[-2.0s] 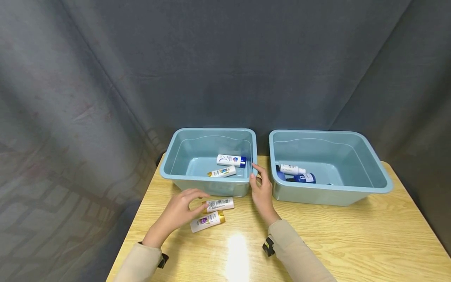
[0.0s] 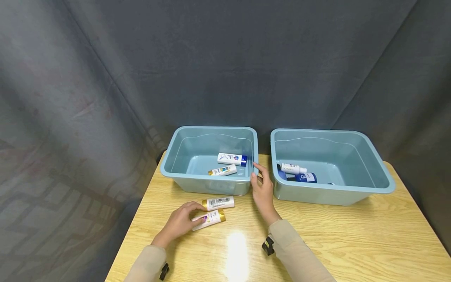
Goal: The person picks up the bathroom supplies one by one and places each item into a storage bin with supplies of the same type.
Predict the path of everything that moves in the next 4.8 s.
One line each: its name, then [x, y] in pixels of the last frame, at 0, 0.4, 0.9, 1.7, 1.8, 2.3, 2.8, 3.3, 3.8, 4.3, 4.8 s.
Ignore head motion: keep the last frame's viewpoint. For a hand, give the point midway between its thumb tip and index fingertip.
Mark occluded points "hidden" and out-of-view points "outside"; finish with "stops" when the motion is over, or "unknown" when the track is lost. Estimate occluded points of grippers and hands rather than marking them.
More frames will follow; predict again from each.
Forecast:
white bottle with purple label and gold cap: [209, 220] [209, 219] [209, 219] [210, 219] [210, 219] [211, 219] [210, 218] [208, 217] [207, 213] [207, 210] [211, 205]
left hand: [207, 218] [210, 220] [213, 221] [215, 221] [216, 221] [217, 221] [215, 221] [213, 219] [211, 217] [212, 214] [216, 208]

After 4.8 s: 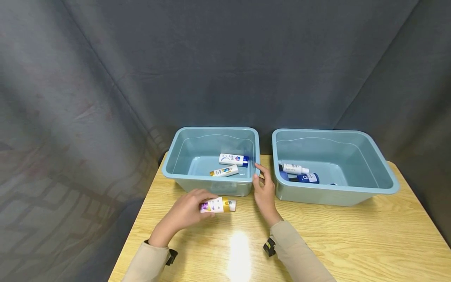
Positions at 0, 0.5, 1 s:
white bottle with purple label and gold cap: [212, 206] [212, 193] [208, 177]
left hand: [218, 209] [216, 197] [212, 180]

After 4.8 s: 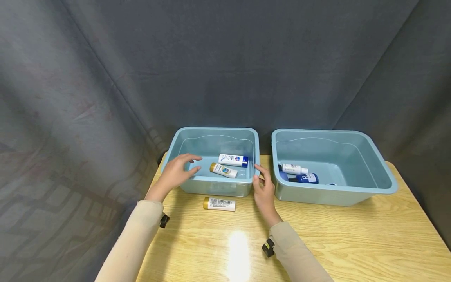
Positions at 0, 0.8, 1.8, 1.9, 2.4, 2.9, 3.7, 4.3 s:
left hand: [203, 165] [202, 173] [214, 191] [215, 193] [217, 201] [223, 208] [227, 208] [228, 206]

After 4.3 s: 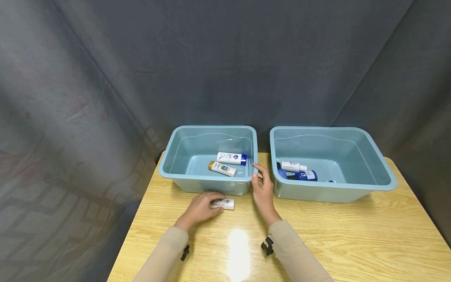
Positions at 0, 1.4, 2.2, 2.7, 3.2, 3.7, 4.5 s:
left hand: [227, 205] [225, 206] [223, 208] [224, 209] [220, 207] [215, 207] [218, 202]

